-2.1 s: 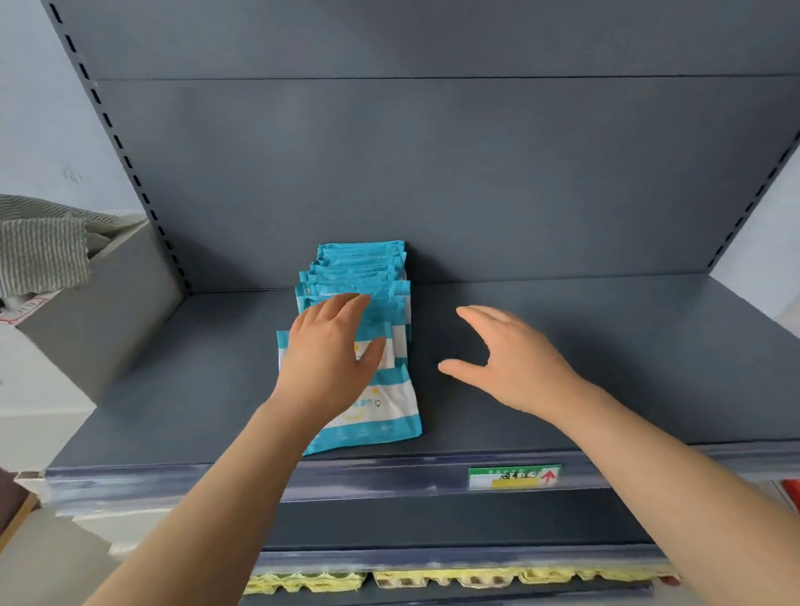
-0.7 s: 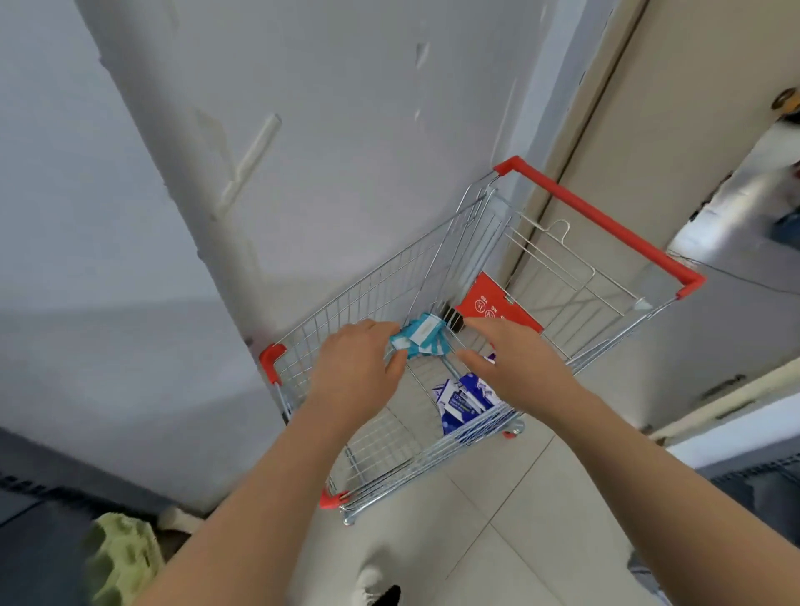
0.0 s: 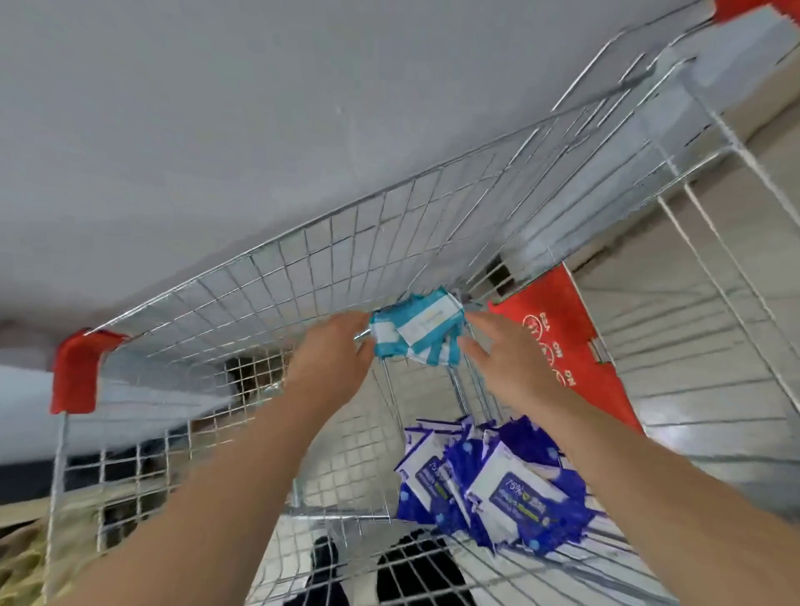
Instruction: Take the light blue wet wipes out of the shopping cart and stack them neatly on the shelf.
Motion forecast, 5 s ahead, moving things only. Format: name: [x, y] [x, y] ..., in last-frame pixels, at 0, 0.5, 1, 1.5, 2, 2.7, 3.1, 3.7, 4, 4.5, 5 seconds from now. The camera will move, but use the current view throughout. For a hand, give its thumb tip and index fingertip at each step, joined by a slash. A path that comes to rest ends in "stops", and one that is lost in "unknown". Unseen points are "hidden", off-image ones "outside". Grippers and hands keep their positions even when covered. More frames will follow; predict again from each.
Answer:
pair of light blue wet wipe packs: [416, 325] [413, 324] [385, 344] [374, 357] [331, 374] [313, 381] [272, 380] hidden hidden hidden hidden
light blue wet wipe pack: hidden hidden [423, 327] [408, 342] [408, 342] [364, 357] [342, 340] hidden hidden hidden hidden
light blue wet wipe pack: hidden hidden [435, 313] [415, 320] [402, 332] [390, 335] [373, 305] hidden hidden hidden hidden
left hand: [371, 334]/[369, 315] [405, 321]/[399, 311] [384, 340]/[365, 327] [368, 358]/[362, 350] [318, 368]/[312, 364] [300, 377]/[292, 371] [263, 385]/[252, 376] unknown
right hand: [462, 334]/[464, 310] [441, 331]/[430, 321] [441, 336]/[427, 331] [441, 327]/[434, 316] [411, 341]/[412, 332] [377, 368]/[383, 357] [369, 346]/[363, 327] unknown

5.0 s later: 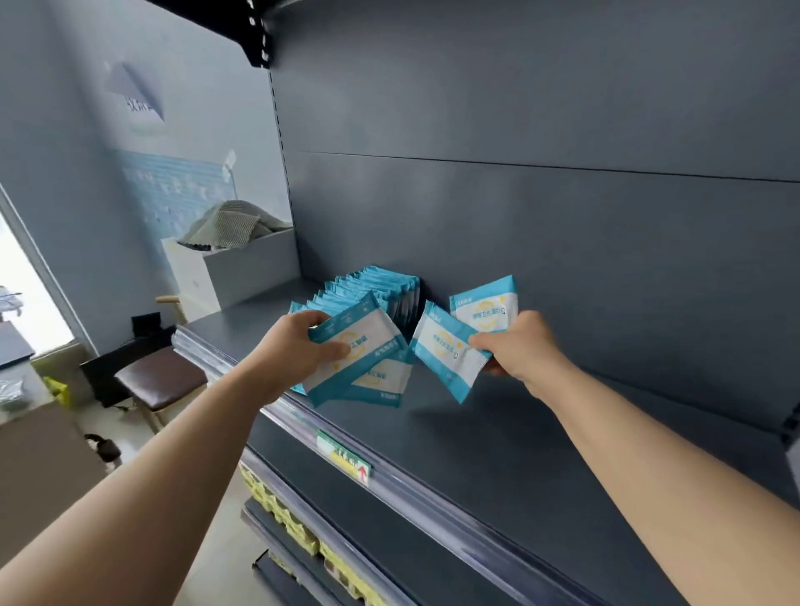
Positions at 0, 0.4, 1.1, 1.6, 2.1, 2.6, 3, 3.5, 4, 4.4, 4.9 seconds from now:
pair of light blue wet wipe packs: [359, 352] [345, 347] [313, 349] [308, 343] [328, 330] [320, 312] [305, 323] [318, 339] [301, 367] [312, 343] [326, 344]
light blue wet wipe pack: [449, 350] [427, 364] [390, 359] [368, 358] [368, 358] [368, 358] [368, 358] [368, 358] [368, 358] [368, 358] [398, 357]
light blue wet wipe pack: [486, 310] [457, 334] [443, 353] [432, 367] stops
left hand: [348, 349]/[341, 334] [335, 336]/[334, 325] [303, 337]/[315, 317] [297, 335]/[301, 318] [311, 327]/[325, 305] [316, 305]/[319, 291] [306, 313]/[312, 308] [290, 313]/[297, 318] [279, 340]/[298, 348] [296, 335]/[306, 306] [307, 334]/[313, 303]
right hand: [470, 340]/[480, 331] [450, 359]/[467, 354] [396, 356]/[427, 328] [333, 353]/[347, 346] [370, 318]/[369, 306] [349, 304]/[348, 298] [324, 303]/[339, 278] [319, 340]/[329, 335] [300, 363]/[317, 364] [323, 332]/[348, 319] [407, 365]/[421, 364]

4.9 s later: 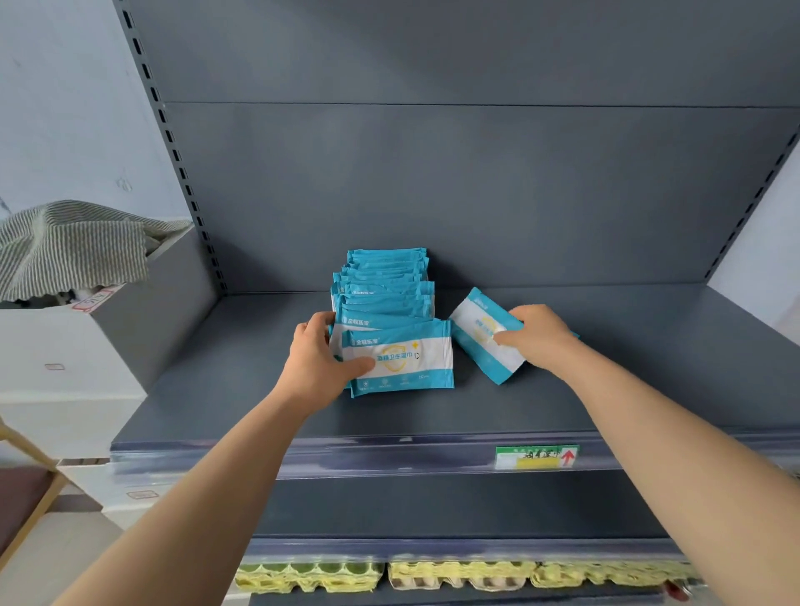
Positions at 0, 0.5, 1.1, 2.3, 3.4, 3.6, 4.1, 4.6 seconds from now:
pair of light blue wet wipe packs: [398, 357] [353, 357] hidden hidden hidden hidden hidden hidden
light blue wet wipe pack: [488, 335] [418, 371] [399, 372] [372, 341] hidden hidden hidden hidden
light blue wet wipe pack: [542, 328] [542, 328] [501, 355] [383, 391] hidden hidden hidden hidden
left hand: [370, 355]/[341, 315] [391, 359]/[360, 326] [381, 374]/[345, 317] [381, 408]/[341, 327] outside outside outside outside
right hand: [496, 339]/[502, 332] [425, 364]/[431, 346] [501, 357]/[500, 321] [395, 403]/[409, 336] outside outside outside outside

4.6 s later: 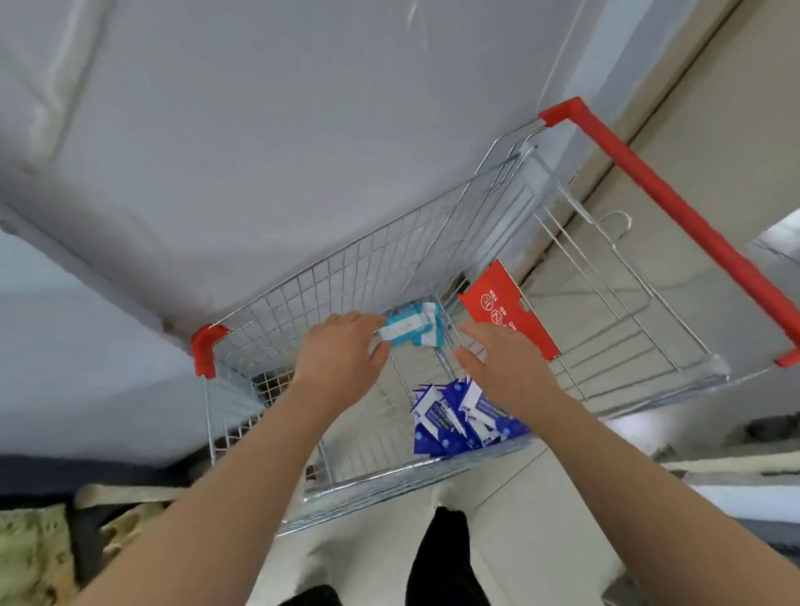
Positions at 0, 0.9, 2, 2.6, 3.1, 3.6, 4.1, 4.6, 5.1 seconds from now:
light blue wet wipe pack: [405, 326] [411, 325] [379, 346] [363, 336] [256, 391] hidden hidden hidden hidden
light blue wet wipe pack: [430, 326] [428, 318] [422, 325] [408, 320] [317, 303] hidden hidden hidden hidden
left hand: [389, 330]/[384, 307] [405, 334]/[394, 315] [377, 345]/[375, 341] [356, 331]/[356, 328] [242, 397]/[201, 378] unknown
right hand: [455, 345]/[459, 322] [426, 329]/[424, 318] [422, 333]/[429, 318] [414, 321]/[408, 300] [339, 307]/[294, 272] unknown

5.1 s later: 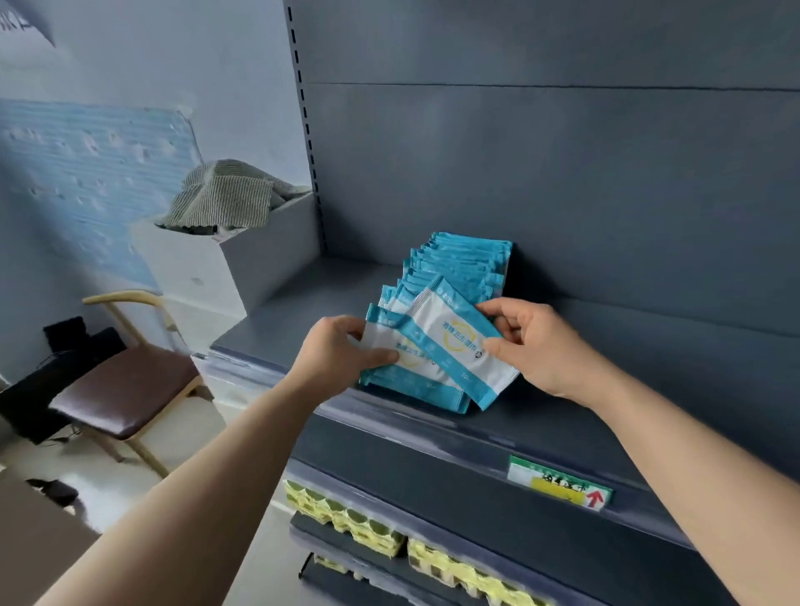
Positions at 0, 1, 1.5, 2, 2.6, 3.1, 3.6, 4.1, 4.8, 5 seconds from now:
light blue wet wipe pack: [412, 362] [403, 373] [394, 378] [408, 373] [406, 377] stops
light blue wet wipe pack: [459, 340] [407, 342] [388, 339] [410, 335] [412, 335] [407, 333] stops
left hand: [402, 353]/[382, 340] [389, 379]/[374, 307] [380, 364]/[369, 294] [395, 363]/[396, 329] [389, 372]/[406, 323] [387, 360]/[400, 316] [409, 266]/[419, 278] [413, 251]/[413, 260] [397, 250]/[395, 256] [379, 302]/[381, 304]
right hand: [478, 344]/[465, 314] [420, 370]/[439, 303] [388, 363]/[384, 291] [413, 383]/[443, 311] [417, 384]/[452, 309] [419, 363]/[449, 305] [475, 293]/[463, 285] [494, 264]/[508, 268] [490, 261]/[508, 264] [473, 294]/[476, 295]

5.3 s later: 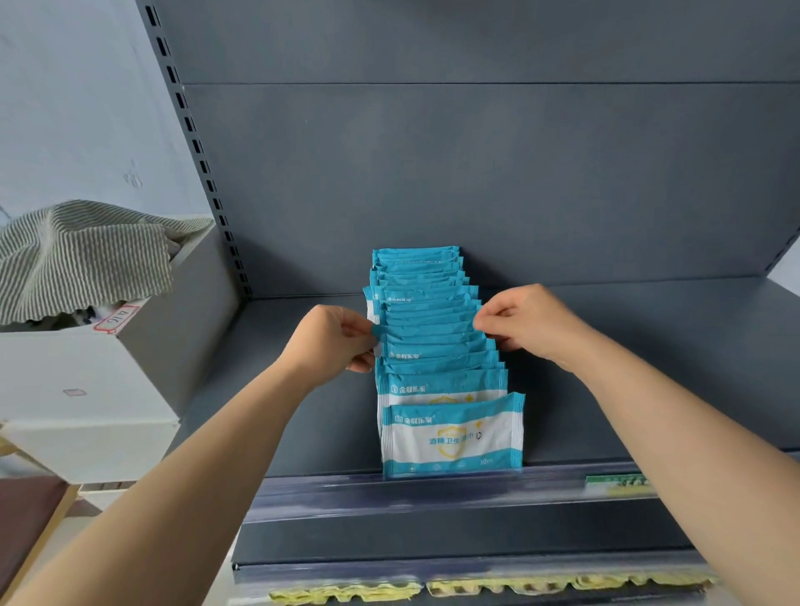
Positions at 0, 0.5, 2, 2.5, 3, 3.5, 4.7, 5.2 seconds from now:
left hand: [370, 341]/[375, 342] [376, 335]/[380, 341] [384, 300]/[373, 295] [373, 298]/[369, 299] [378, 293]/[377, 305] [419, 425]/[399, 317] [415, 367]/[404, 342] [483, 346]/[472, 324]
right hand: [474, 323]/[472, 323] [490, 321]/[488, 324] [468, 291]/[475, 289] [468, 284]/[464, 285] [460, 288]/[461, 289] [468, 418]/[479, 319] [433, 373]/[452, 321] [570, 364]/[577, 321]

